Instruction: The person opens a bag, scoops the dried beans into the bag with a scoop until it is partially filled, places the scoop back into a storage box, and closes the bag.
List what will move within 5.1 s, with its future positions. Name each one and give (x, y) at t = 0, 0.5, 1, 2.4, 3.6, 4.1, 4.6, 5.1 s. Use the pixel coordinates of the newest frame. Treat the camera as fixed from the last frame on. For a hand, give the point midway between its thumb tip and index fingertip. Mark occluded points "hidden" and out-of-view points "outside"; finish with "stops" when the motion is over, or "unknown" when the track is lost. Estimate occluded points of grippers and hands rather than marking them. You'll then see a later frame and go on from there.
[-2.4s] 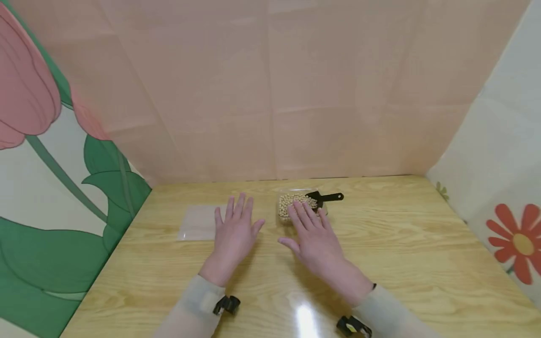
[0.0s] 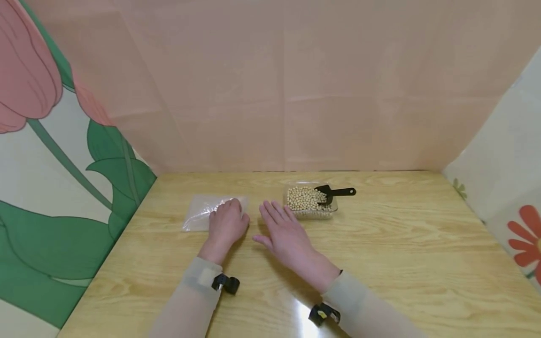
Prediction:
translucent plastic zip bag: (206, 212) (204, 210) (215, 204) (238, 204) (236, 209) (238, 206) (239, 205) (244, 202)
left hand: (253, 215) (248, 212) (252, 203) (274, 205) (269, 203) (271, 199) stops
right hand: (267, 222) (268, 219) (268, 202) (275, 198) (274, 202) (275, 201) (276, 200) (278, 198)

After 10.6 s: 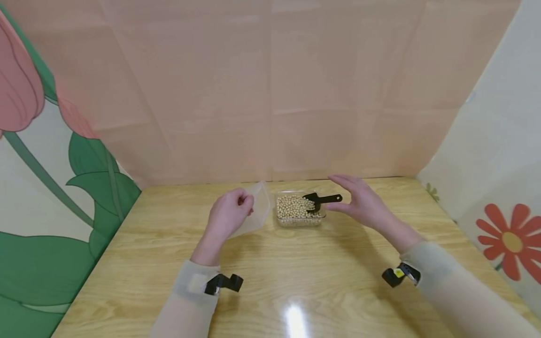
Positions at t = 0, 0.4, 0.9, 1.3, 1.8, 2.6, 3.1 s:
black plastic scoop: (320, 200) (320, 200) (320, 200) (320, 200) (318, 199) (321, 190) (323, 189)
right hand: (338, 191) (338, 194) (335, 199) (333, 201) (332, 201) (338, 192) (342, 190)

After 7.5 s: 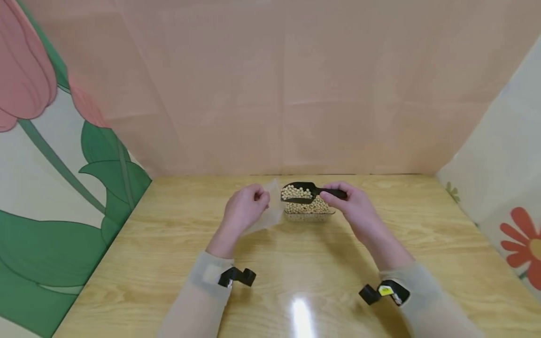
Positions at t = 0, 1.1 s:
black plastic scoop: (312, 192) (301, 196)
right hand: (332, 191) (318, 196)

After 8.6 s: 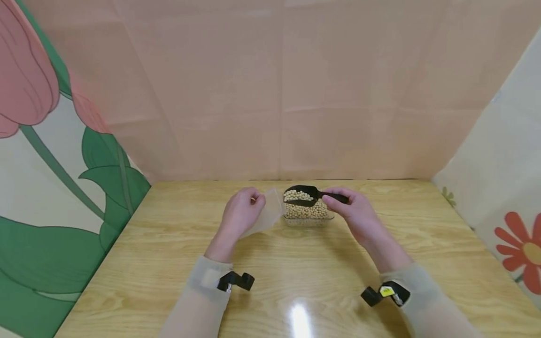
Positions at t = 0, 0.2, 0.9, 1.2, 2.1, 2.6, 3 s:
black plastic scoop: (314, 195) (310, 195) (298, 198) (298, 199) (297, 201) (302, 198) (315, 194)
right hand: (332, 195) (328, 195) (315, 198) (313, 198) (312, 200) (318, 199) (333, 194)

